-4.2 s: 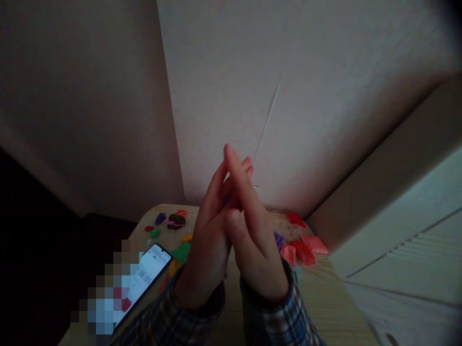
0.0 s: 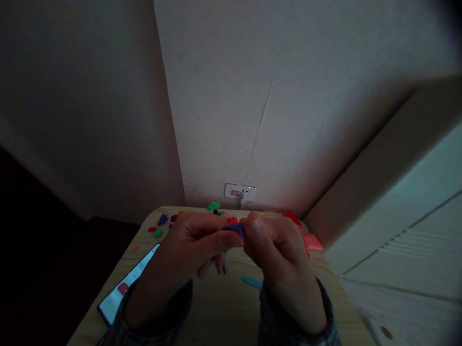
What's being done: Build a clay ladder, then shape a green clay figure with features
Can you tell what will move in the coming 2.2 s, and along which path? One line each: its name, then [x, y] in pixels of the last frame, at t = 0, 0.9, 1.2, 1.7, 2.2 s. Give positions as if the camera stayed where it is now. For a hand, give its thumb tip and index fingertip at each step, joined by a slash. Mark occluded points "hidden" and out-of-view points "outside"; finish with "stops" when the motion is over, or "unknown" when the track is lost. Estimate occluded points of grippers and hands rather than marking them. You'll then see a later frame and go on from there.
small purple clay piece: [234, 230] [223, 216] [217, 222] [222, 218] [226, 215]
left hand: [247, 234]/[228, 260] [224, 233]/[227, 233] [226, 237]/[229, 234] [235, 235]/[238, 204] [223, 221]/[230, 221]
right hand: [244, 220]/[232, 279] [212, 214]/[220, 239] [218, 210]/[211, 231] [218, 214]/[222, 231] [217, 218]/[218, 231]

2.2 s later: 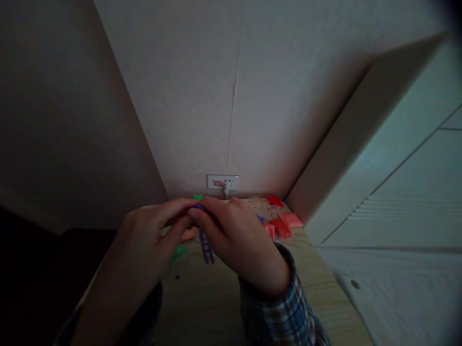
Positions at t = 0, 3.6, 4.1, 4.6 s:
small purple clay piece: [199, 208] [177, 225] [180, 217] [188, 234]
right hand: [187, 212]/[193, 225] [178, 225]/[163, 223] [178, 224]/[159, 207] [184, 234]/[162, 224]

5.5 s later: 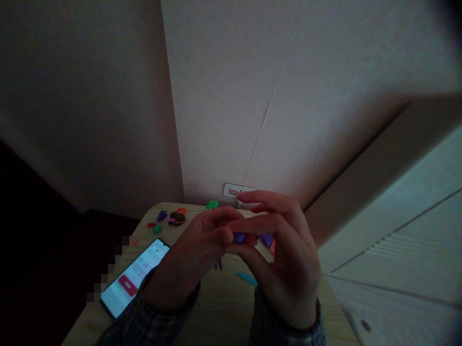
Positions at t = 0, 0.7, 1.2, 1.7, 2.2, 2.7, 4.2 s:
small purple clay piece: [239, 237] [222, 246] [223, 257] [226, 252] [221, 254] [223, 253] [228, 259]
left hand: [243, 235]/[249, 233] [220, 244]/[220, 256] [222, 250]/[230, 263] [224, 252]/[229, 254] [224, 257]/[226, 257] [219, 252]/[225, 261] [230, 263]/[228, 262]
right hand: [229, 239]/[229, 229] [224, 248]/[212, 242] [219, 259]/[222, 256] [225, 256]/[220, 245] [222, 259]/[218, 252] [229, 256]/[227, 250] [230, 260]/[231, 262]

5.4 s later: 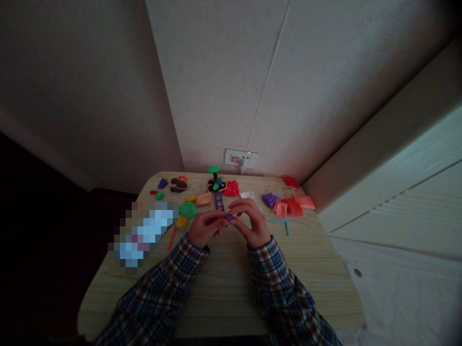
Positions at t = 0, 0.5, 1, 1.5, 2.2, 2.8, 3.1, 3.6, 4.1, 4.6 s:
small purple clay piece: [229, 217] [228, 220] [227, 222] [228, 221] [229, 219] [219, 209] [214, 206] [214, 210] [222, 215] [227, 219]
thin teal sculpting tool: [277, 221] [277, 221] [277, 221] [277, 221] [277, 221] [277, 221] [277, 221] [258, 218] [241, 220] [230, 229]
left hand: [229, 220]/[230, 220] [228, 219]/[225, 217] [228, 219]/[223, 220] [227, 220]/[225, 219] [227, 221]/[225, 216] [216, 212]/[215, 208] [210, 209]/[211, 202] [211, 212]/[213, 206] [219, 216]/[219, 212] [224, 221]/[223, 216]
right hand: [230, 219]/[228, 215] [227, 222]/[230, 217] [228, 223]/[226, 223] [229, 223]/[227, 221] [231, 221]/[230, 219] [257, 209]/[256, 209] [273, 220]/[271, 217] [260, 214]/[258, 215] [250, 219]/[247, 220] [241, 223]/[237, 226]

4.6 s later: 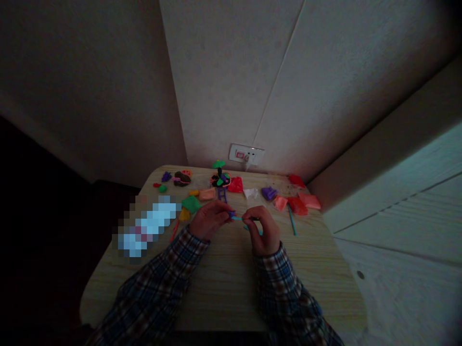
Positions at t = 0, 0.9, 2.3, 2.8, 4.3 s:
small purple clay piece: [232, 213] [231, 214] [231, 212] [234, 211] [226, 206]
left hand: [229, 215]/[228, 211] [232, 215]/[230, 211] [231, 214]/[230, 208] [235, 216]/[230, 209] [225, 207]/[224, 201]
right hand: [246, 219]/[242, 221] [245, 217]/[241, 220] [247, 218]/[244, 219] [246, 217]/[242, 218] [253, 214]/[248, 213]

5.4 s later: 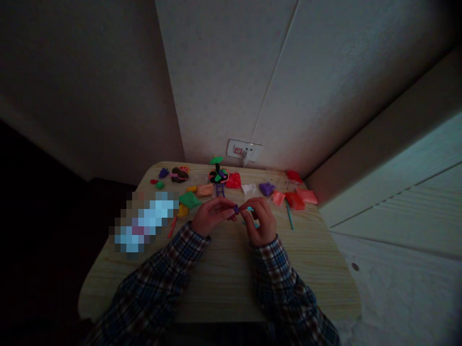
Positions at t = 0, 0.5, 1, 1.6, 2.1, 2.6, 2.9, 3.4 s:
small purple clay piece: [236, 209] [230, 204] [233, 205] [233, 207] [225, 200] [222, 198] [226, 202] [228, 204]
thin teal sculpting tool: [248, 210] [240, 207] [240, 208] [240, 210] [242, 207] [242, 205] [238, 211] [238, 210]
left hand: [236, 212]/[233, 208] [233, 210]/[224, 205] [235, 212]/[229, 205] [235, 211]/[229, 208] [226, 203]/[222, 200] [225, 205]/[220, 198] [227, 207]/[224, 200] [231, 210]/[227, 202]
right hand: [243, 211]/[239, 211] [242, 211]/[233, 207] [240, 211]/[232, 208] [240, 213]/[233, 209] [244, 210]/[235, 206] [247, 209]/[236, 201] [241, 215]/[229, 208] [241, 213]/[231, 210]

